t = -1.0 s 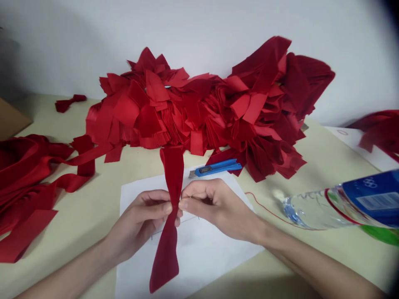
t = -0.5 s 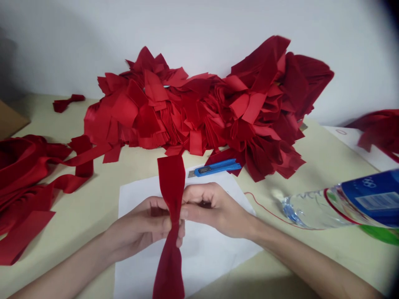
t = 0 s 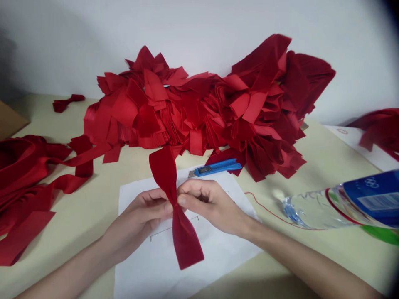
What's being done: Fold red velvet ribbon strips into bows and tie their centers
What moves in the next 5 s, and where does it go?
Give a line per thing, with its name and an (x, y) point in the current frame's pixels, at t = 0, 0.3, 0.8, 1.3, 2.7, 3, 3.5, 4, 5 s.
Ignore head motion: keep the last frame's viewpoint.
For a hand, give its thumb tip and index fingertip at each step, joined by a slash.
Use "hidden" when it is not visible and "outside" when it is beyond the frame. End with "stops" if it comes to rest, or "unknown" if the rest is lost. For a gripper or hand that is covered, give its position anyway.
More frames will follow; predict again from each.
red velvet ribbon bow: (176, 205) (176, 198) (174, 200) (177, 201) (192, 198) (192, 195) (190, 197) (191, 195) (192, 193)
left hand: (175, 202)/(179, 199) (176, 202)/(180, 193) (175, 196)/(183, 197) (177, 197)/(188, 205) (168, 205)/(167, 206) (162, 204)/(161, 208) (155, 209)/(150, 208) (155, 206)/(147, 206) (155, 201)/(148, 201)
right hand: (177, 198)/(185, 207) (179, 191)/(184, 199) (179, 192)/(179, 204) (178, 193)/(188, 198) (227, 191)/(219, 186) (217, 184)/(216, 174) (215, 186)/(216, 178) (220, 185)/(217, 179) (221, 183)/(221, 179)

